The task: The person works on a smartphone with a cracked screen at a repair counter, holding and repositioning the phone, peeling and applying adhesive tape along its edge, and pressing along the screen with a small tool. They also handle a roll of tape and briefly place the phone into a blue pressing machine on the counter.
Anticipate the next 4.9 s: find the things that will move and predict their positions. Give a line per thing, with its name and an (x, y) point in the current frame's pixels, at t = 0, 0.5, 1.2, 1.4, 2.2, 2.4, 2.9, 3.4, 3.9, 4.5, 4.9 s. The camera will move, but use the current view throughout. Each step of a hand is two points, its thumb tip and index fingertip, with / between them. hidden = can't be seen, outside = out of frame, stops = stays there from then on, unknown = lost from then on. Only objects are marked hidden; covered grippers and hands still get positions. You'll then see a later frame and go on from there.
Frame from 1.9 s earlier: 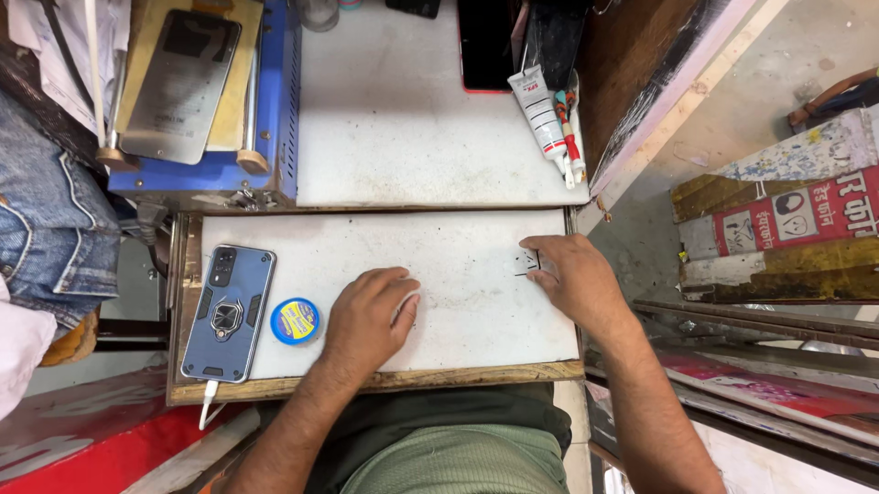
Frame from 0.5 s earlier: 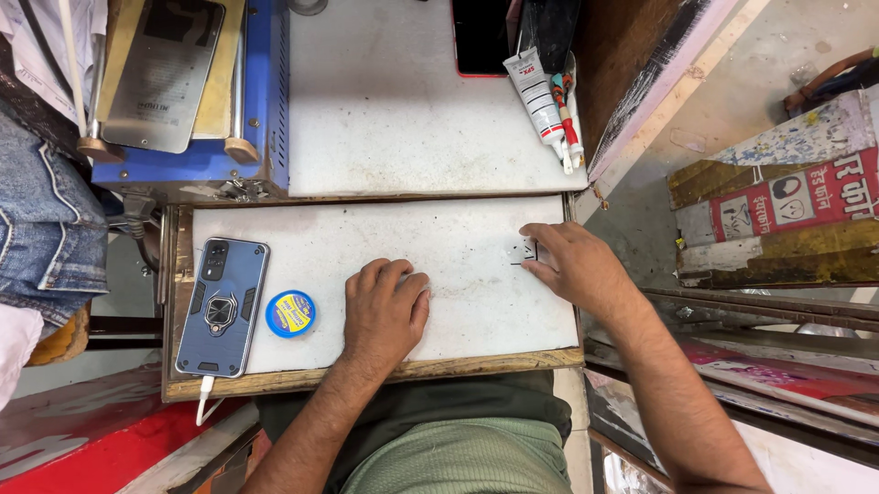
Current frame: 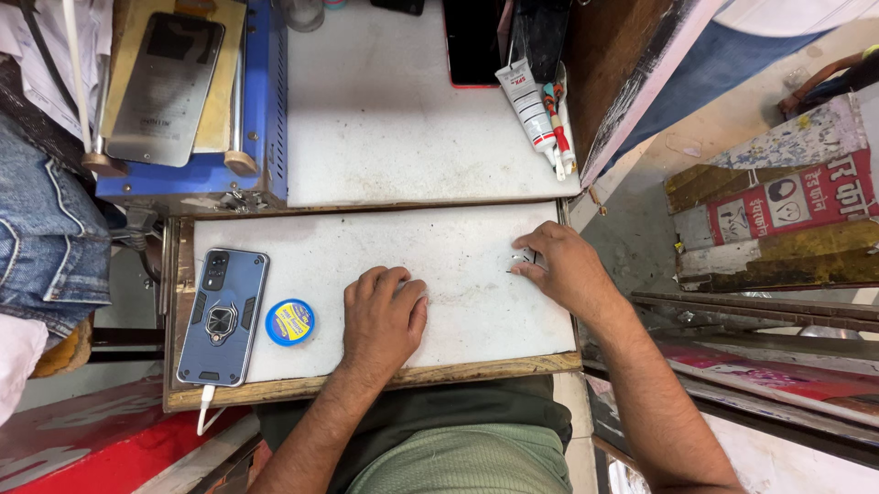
small clear plastic piece with black edge: (523, 258) (509, 286) (417, 297) (418, 299) (422, 303) (420, 304) (276, 411) (269, 419) hidden hidden hidden
left hand: (424, 301)/(420, 286) (444, 312)/(443, 289) (398, 288)/(406, 283) (398, 289)/(406, 284) (402, 293)/(411, 289) (396, 298)/(406, 290) (251, 416)/(264, 395) (262, 406)/(274, 403) (227, 361)/(234, 350) (224, 324)/(236, 316) (250, 351)/(259, 348)
right hand: (514, 272)/(517, 247) (491, 303)/(488, 273) (502, 264)/(495, 252) (503, 261)/(495, 249) (517, 258)/(521, 252) (518, 258)/(521, 251) (519, 267)/(516, 258) stops

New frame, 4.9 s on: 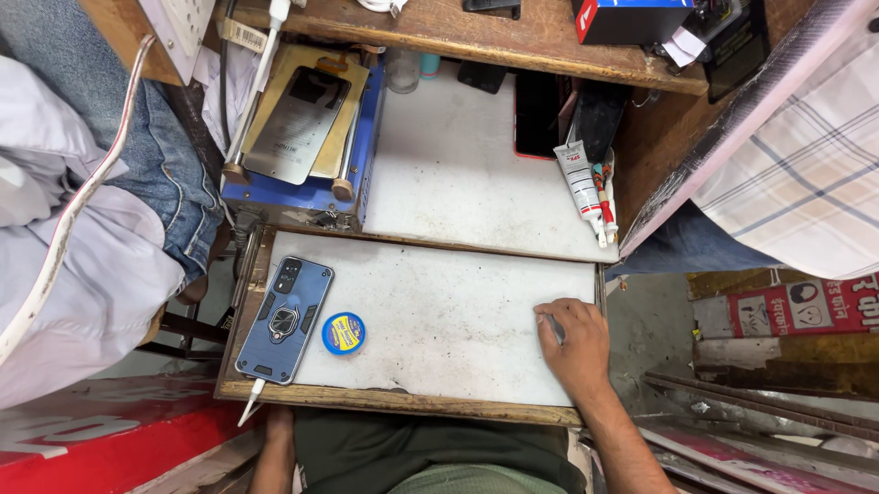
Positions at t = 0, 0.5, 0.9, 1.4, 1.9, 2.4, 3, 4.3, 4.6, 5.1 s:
left hand: (278, 357)/(284, 356) (345, 330)/(334, 293) (331, 108)/(316, 75) (324, 112)/(312, 81) (302, 119)/(309, 88) (295, 127)/(308, 95) (295, 117)/(308, 92) (309, 113)/(310, 95) stops

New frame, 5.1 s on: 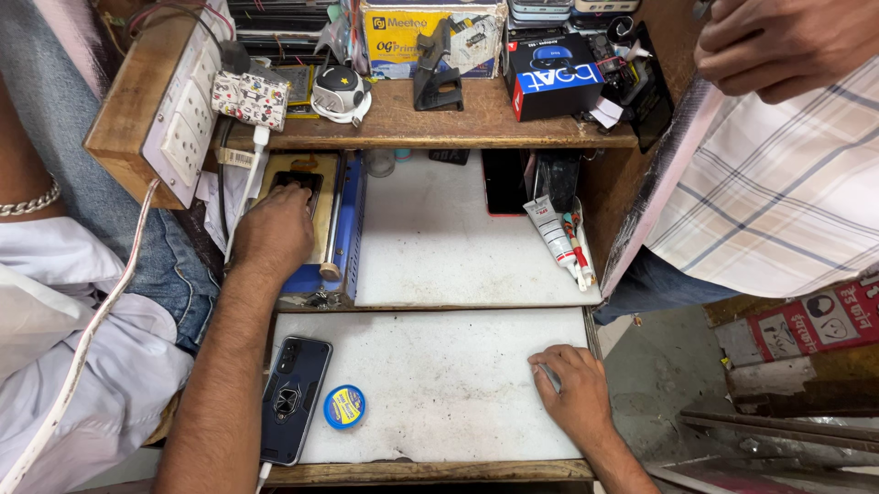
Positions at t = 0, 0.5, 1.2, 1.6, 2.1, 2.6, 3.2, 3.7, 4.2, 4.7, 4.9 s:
cracked phone screen with orange flex cable: (288, 207) (288, 207) (288, 207) (288, 207) (288, 207) (284, 215) (275, 209) (453, 411) (470, 381) (468, 381) (475, 380)
left hand: (305, 208)/(303, 190) (310, 224)/(301, 188) (333, 216)/(305, 179) (337, 214)/(308, 178) (337, 210)/(308, 177) (315, 223)/(294, 183) (270, 240)/(271, 216) (430, 342)/(435, 337) (425, 341)/(413, 317) (481, 438)/(460, 390) (492, 424)/(474, 368)
right hand: (537, 373)/(534, 361) (536, 374)/(532, 362) (537, 375)/(533, 363) (536, 372)/(533, 361) (536, 372)/(532, 362) (537, 371)/(533, 360) (538, 374)/(533, 362) (552, 388)/(525, 366) (557, 426)/(542, 398) (513, 432)/(509, 417) (491, 461)/(494, 463)

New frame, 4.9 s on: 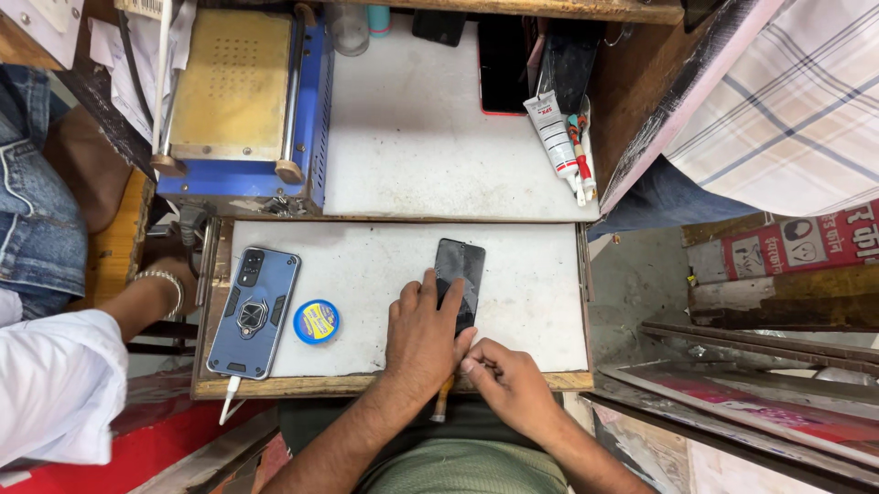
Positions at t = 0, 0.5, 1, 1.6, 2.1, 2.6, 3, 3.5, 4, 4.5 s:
cracked phone screen with orange flex cable: (455, 291) (454, 309) stops
round blue spool with yellow label: (317, 321) (317, 321) (319, 323) (428, 323) (439, 312) (445, 308) (444, 313) (444, 312) (430, 307) (438, 315)
left hand: (469, 332)/(453, 279) (443, 342)/(478, 290) (329, 327)/(306, 306) (418, 340)/(435, 312) (420, 329)/(444, 307) (436, 329)/(449, 307) (433, 331)/(449, 306) (436, 326)/(450, 300) (423, 321)/(439, 290) (429, 328)/(445, 303)
right hand: (467, 365)/(469, 367) (506, 322)/(495, 332) (492, 324)/(498, 276) (470, 345)/(458, 353) (475, 333)/(482, 317) (467, 327)/(474, 321) (463, 329)/(469, 316) (472, 320)/(477, 312) (488, 312)/(492, 299) (463, 321)/(466, 315)

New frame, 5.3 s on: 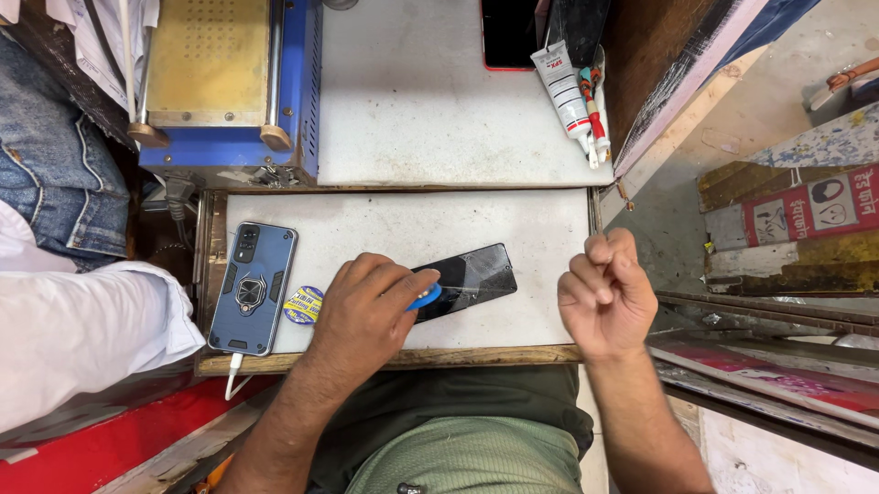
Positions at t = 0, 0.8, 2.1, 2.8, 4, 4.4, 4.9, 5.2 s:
round blue spool with yellow label: (420, 296) (407, 277) (428, 234) (431, 242) (426, 237) stops
left hand: (414, 304)/(431, 273) (405, 273)/(427, 258) (442, 254)/(462, 235) (444, 263)/(465, 240) (438, 256)/(461, 236) stops
right hand: (619, 260)/(615, 267) (590, 256)/(562, 273) (527, 284)/(541, 276) (499, 293)/(516, 246) stops

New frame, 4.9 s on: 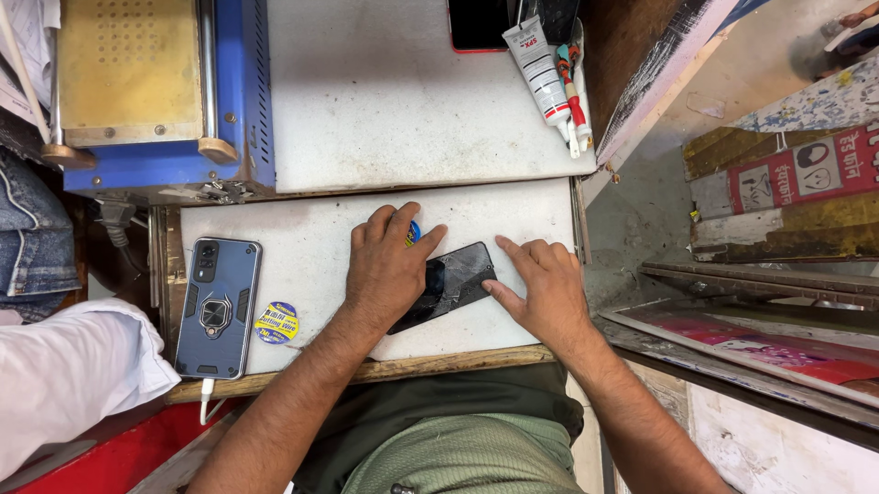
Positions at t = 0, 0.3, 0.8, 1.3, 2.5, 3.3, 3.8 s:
round blue spool with yellow label: (405, 235) (405, 234) (403, 232) (401, 231) (390, 228) (389, 228) (382, 234)
left hand: (418, 253)/(441, 231) (417, 254)/(440, 232) (418, 251)/(439, 232) (419, 253)/(431, 241) (411, 252)/(424, 250) (413, 250)/(429, 251) (403, 254)/(413, 251)
right hand: (485, 291)/(499, 240) (486, 292)/(498, 245) (488, 291)/(501, 252) (489, 301)/(497, 257) (486, 300)/(504, 273) (487, 297)/(508, 280) (485, 298)/(497, 269)

